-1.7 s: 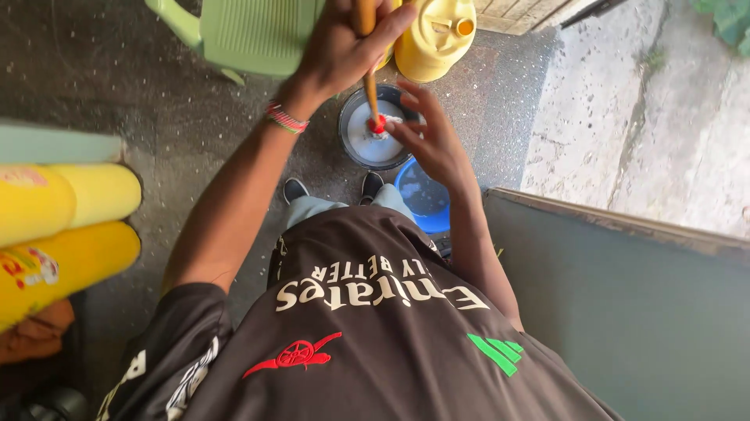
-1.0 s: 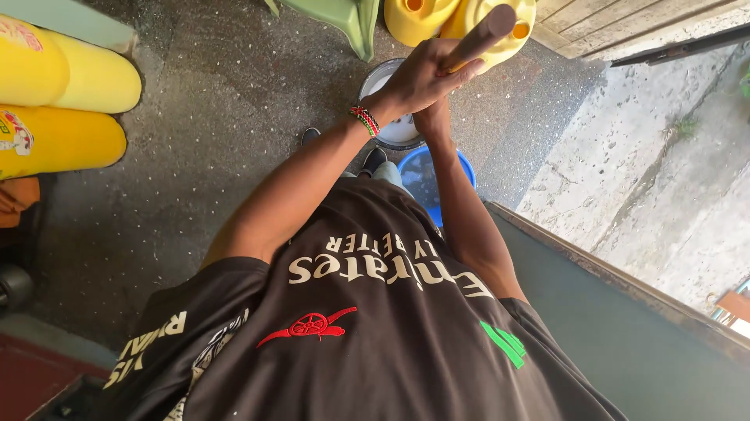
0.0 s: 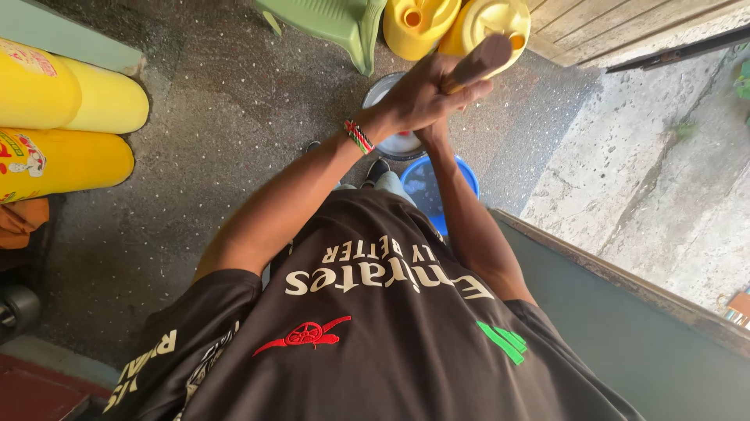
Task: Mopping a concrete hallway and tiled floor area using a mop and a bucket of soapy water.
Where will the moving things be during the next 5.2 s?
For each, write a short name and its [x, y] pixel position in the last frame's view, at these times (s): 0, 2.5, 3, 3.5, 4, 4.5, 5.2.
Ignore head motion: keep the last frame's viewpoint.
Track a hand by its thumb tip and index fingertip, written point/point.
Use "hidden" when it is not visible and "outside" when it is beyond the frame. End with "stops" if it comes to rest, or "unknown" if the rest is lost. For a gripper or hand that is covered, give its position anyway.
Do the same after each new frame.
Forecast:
string mop with wooden handle: [449, 84] [6, 1] outside outside outside outside outside
left hand: [487, 97]/[466, 104] outside outside outside outside outside outside
right hand: [407, 110]/[420, 88] outside outside outside outside unknown

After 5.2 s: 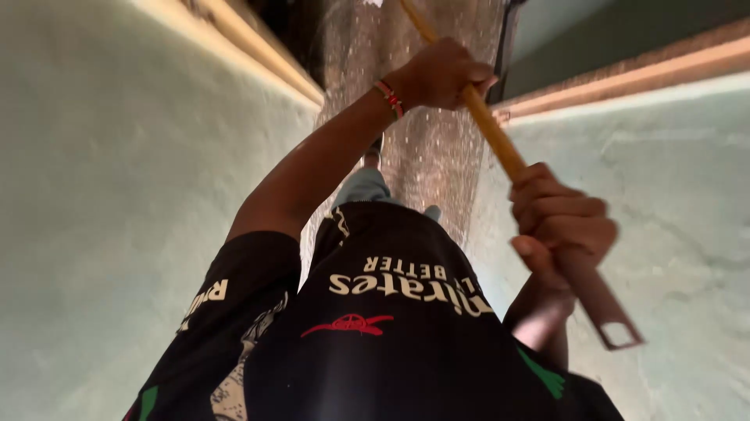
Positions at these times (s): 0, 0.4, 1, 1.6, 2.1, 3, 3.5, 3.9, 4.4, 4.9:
string mop with wooden handle: [471, 96] outside outside outside outside outside [505, 30] [446, 80] [404, 95] [466, 130]
left hand: [487, 97]/[474, 92] outside outside outside outside outside [489, 105]/[483, 90] [440, 115]/[437, 108] [414, 112]/[414, 108] [481, 142]/[477, 142]
right hand: [514, 249]/[536, 256] outside outside outside outside outside [521, 22]/[538, 51] [474, 133]/[488, 146] [469, 128]/[468, 145] [491, 191]/[504, 211]

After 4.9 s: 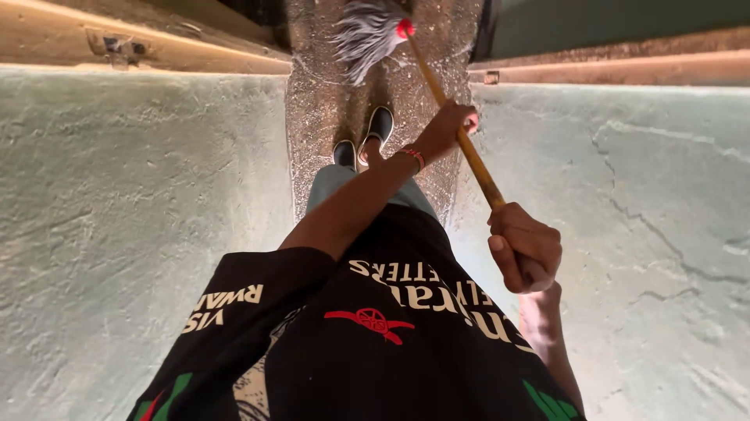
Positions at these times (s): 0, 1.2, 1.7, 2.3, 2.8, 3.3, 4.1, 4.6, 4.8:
string mop with wooden handle: [459, 133] [360, 259] [418, 292] [459, 302] [392, 340] [364, 352] [400, 335] [491, 356] [495, 383]
left hand: [473, 129]/[469, 130] [376, 224]/[365, 226] [420, 244]/[415, 246] [465, 256]/[462, 259] [409, 301]/[399, 298] [375, 307]/[370, 311] [402, 288]/[402, 287] [507, 331]/[502, 328] [498, 349]/[490, 343]
right hand: [491, 236]/[504, 254] [402, 364]/[422, 358] [465, 395]/[487, 394] outside outside outside outside/[492, 414] outside outside

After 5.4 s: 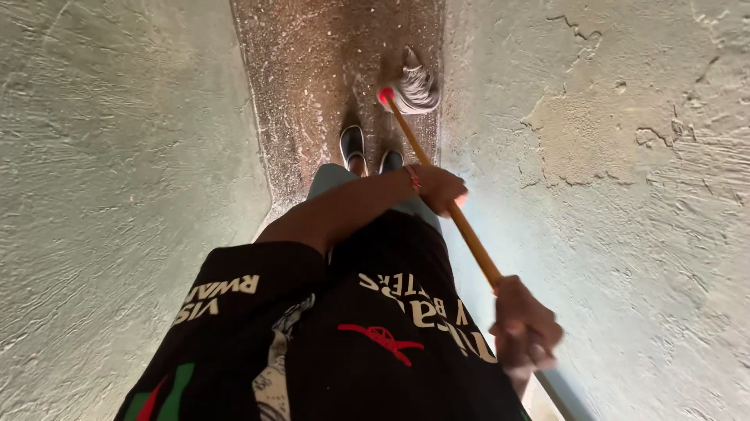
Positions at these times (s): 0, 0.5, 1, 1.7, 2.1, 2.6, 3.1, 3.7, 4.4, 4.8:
string mop with wooden handle: [451, 206] [421, 193] [484, 258] [387, 316] [341, 326] [371, 364] [393, 346] [458, 361] [410, 415] [390, 395]
left hand: [448, 216]/[440, 205] [428, 186]/[428, 183] [491, 232]/[491, 230] [397, 282]/[395, 278] [352, 284]/[353, 280] [387, 313]/[384, 307] [394, 284]/[395, 281] [470, 315]/[464, 310] [415, 375]/[412, 368] [394, 353]/[389, 347]
right hand: [523, 325]/[502, 329] [482, 296]/[484, 303] [493, 375]/[517, 390] outside outside/[370, 416] outside outside outside outside outside

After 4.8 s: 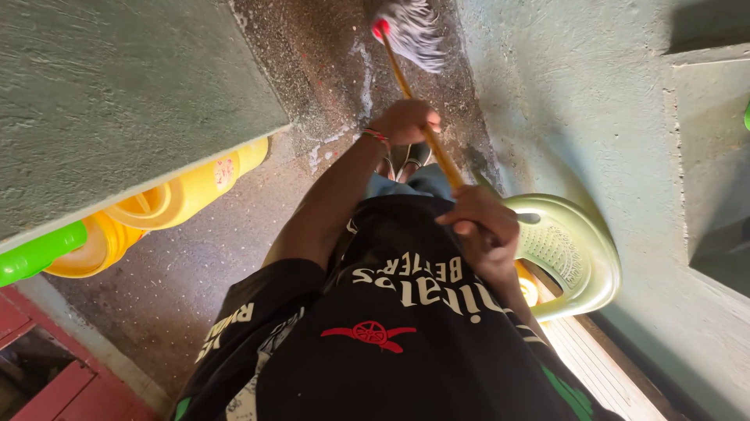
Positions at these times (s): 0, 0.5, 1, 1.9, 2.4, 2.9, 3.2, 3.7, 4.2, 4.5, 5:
string mop with wooden handle: [427, 131] [478, 158] [529, 214] [353, 276] [388, 331] [399, 360] [341, 364] [269, 372] [273, 385] [294, 377] [319, 402]
left hand: [436, 136]/[427, 132] [476, 140]/[469, 139] [528, 205]/[523, 202] [365, 245]/[356, 244] [402, 284]/[404, 283] [424, 326]/[410, 315] [366, 316]/[355, 313] [300, 322]/[296, 322] [300, 336]/[300, 334] [333, 322]/[323, 324] [358, 353]/[353, 345]
right hand: [458, 228]/[449, 223] [532, 247]/[556, 260] [541, 321]/[555, 330] [377, 376]/[370, 370] outside outside outside outside outside outside outside

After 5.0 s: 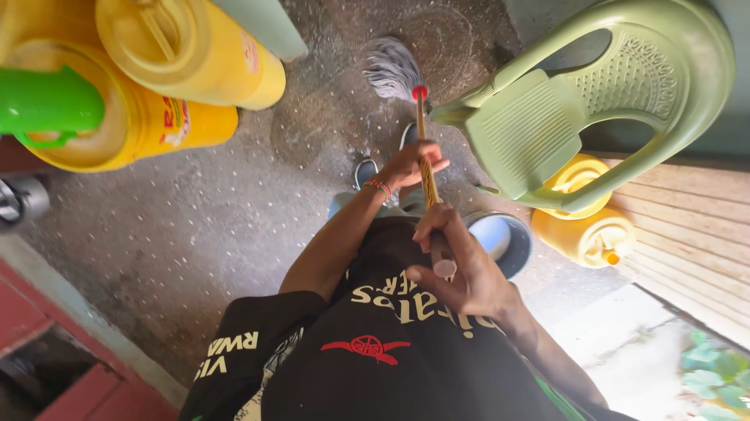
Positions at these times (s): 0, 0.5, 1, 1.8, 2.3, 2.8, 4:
string mop with wooden handle: [424, 165] [381, 218] [420, 280] [530, 321] [557, 420] hidden [625, 396]
left hand: [446, 163]/[436, 160] [392, 205]/[379, 204] [419, 248]/[407, 250] [554, 330]/[520, 328] [607, 416]/[579, 403] unknown
right hand: [407, 279]/[420, 240] [394, 315]/[403, 307] [454, 398]/[451, 398] outside outside outside [644, 398]/[627, 403]

